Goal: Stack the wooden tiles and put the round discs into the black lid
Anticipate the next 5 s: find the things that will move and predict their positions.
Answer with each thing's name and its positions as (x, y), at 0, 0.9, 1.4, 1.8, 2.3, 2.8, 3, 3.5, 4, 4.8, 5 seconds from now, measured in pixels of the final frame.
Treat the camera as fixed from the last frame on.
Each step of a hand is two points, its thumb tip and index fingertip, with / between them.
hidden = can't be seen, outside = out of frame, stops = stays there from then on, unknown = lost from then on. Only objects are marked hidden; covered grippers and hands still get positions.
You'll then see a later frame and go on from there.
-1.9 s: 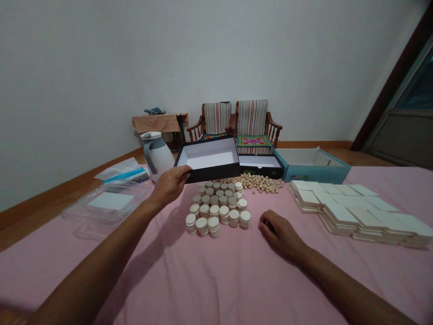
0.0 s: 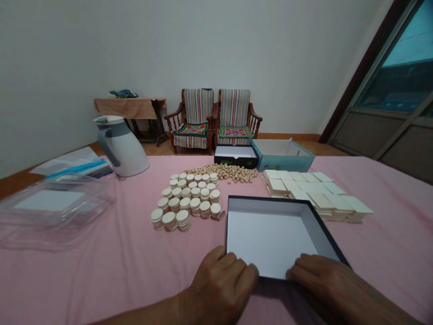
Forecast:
black box lid with white interior: (276, 239) (275, 238) (276, 237) (283, 238) (265, 221) (258, 211) stops
left hand: (251, 277)/(256, 278) (213, 264)/(225, 248) (239, 268)/(231, 270) (217, 230)/(225, 212) (210, 244)/(219, 234) (208, 245)/(216, 243) (207, 246)/(215, 245) stops

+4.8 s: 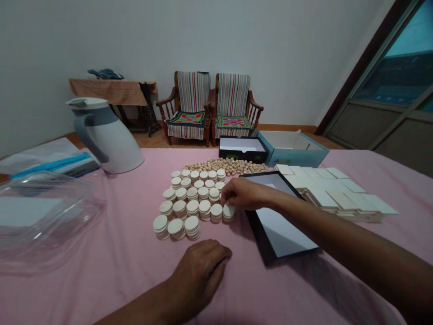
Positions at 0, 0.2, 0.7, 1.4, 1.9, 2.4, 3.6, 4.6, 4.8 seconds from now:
stack of round wooden discs: (229, 213) (229, 213) (228, 212) (229, 206) (230, 202) (264, 192) (247, 191) (244, 185) (244, 185)
left hand: (223, 260)/(233, 262) (223, 260)/(233, 261) (223, 259)/(233, 261) (224, 259)/(234, 261) (228, 259)/(237, 259) (283, 267)/(279, 256) (271, 260)/(271, 263) stops
right hand: (232, 204)/(223, 208) (232, 201)/(222, 205) (229, 215)/(227, 205) (227, 215)/(224, 212) (238, 210)/(231, 202) (272, 198)/(267, 192) (264, 205)/(255, 206) (262, 200)/(246, 196) (262, 201)/(247, 195)

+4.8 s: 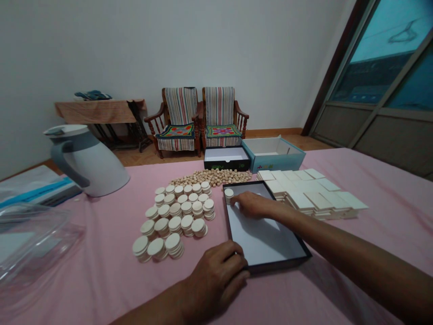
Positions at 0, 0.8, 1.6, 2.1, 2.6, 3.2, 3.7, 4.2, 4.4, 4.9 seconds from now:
stack of round wooden discs: (209, 209) (209, 209) (208, 209) (207, 209) (208, 211) (207, 210) (212, 195) (244, 198) stops
left hand: (247, 274)/(249, 274) (207, 279)/(219, 272) (205, 283)/(216, 284) (205, 283)/(216, 284) (204, 284)/(216, 285) (204, 283)/(216, 285) (203, 282)/(216, 285) (207, 278)/(217, 282) stops
right hand: (245, 210)/(232, 206) (211, 210)/(211, 198) (205, 220)/(212, 206) (208, 219)/(211, 207) (208, 218)/(211, 208) (208, 219)/(212, 209) (214, 203)/(217, 198) (250, 205)/(247, 199) (248, 203)/(244, 198) unknown

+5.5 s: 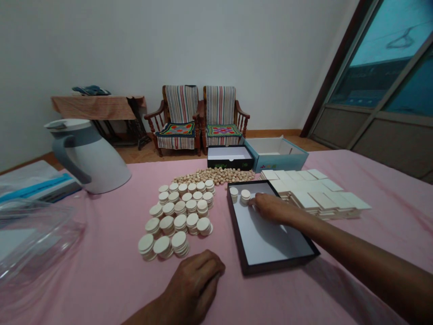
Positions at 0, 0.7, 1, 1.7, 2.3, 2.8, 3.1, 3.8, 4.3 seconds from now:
stack of round wooden discs: (204, 227) (204, 227) (204, 227) (204, 227) (203, 228) (205, 227) (204, 226) (255, 194) hidden
left hand: (216, 275)/(227, 278) (215, 274)/(227, 277) (216, 275)/(227, 277) (198, 288)/(206, 300) (198, 289)/(206, 299) (198, 289)/(206, 298) (199, 287)/(206, 299) (198, 286)/(206, 296) (200, 284)/(207, 296)
right hand: (258, 206)/(251, 207) (256, 204)/(245, 202) (255, 204)/(245, 204) (222, 227)/(217, 221) (203, 238)/(206, 224) (207, 236)/(208, 224) (207, 235)/(206, 223) (258, 202)/(257, 195) unknown

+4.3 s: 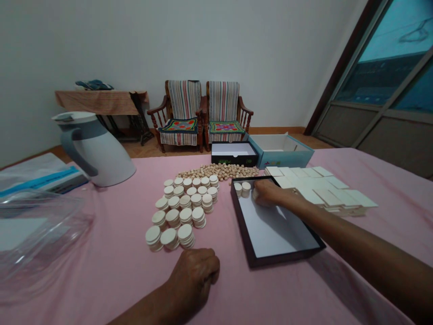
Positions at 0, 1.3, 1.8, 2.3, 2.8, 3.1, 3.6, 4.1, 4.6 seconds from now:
stack of round wooden discs: (186, 236) (186, 236) (186, 236) (186, 236) (186, 236) (185, 239) (190, 240) (255, 195) (261, 196)
left hand: (205, 274)/(212, 285) (205, 273)/(212, 284) (204, 274)/(213, 285) (191, 263)/(196, 279) (140, 232)/(151, 234) (146, 235)/(157, 239) (152, 238)/(164, 241) (171, 251)/(181, 266) (197, 268)/(202, 291)

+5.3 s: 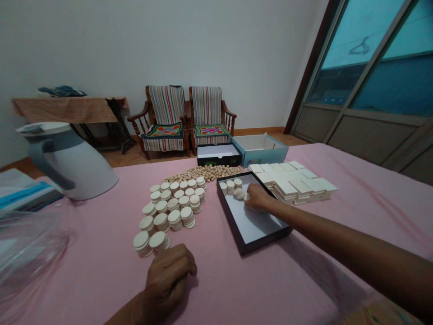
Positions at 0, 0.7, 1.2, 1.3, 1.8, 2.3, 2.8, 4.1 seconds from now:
stack of round wooden discs: (244, 195) (245, 195) (243, 190) (243, 190) (243, 189) (244, 195) (246, 197) (249, 187)
left hand: (190, 265)/(194, 284) (190, 263)/(194, 282) (190, 261)/(195, 278) (190, 260)/(195, 278) (190, 258)/(195, 277) (191, 260)/(195, 277) (191, 257)/(196, 275) (188, 257)/(197, 272)
right hand: (250, 203)/(249, 194) (254, 204)/(251, 207) (249, 196)/(246, 195) (250, 195)/(247, 195) (240, 202)/(232, 198) (246, 202)/(241, 195) (248, 204)/(245, 198) (251, 180)/(250, 180)

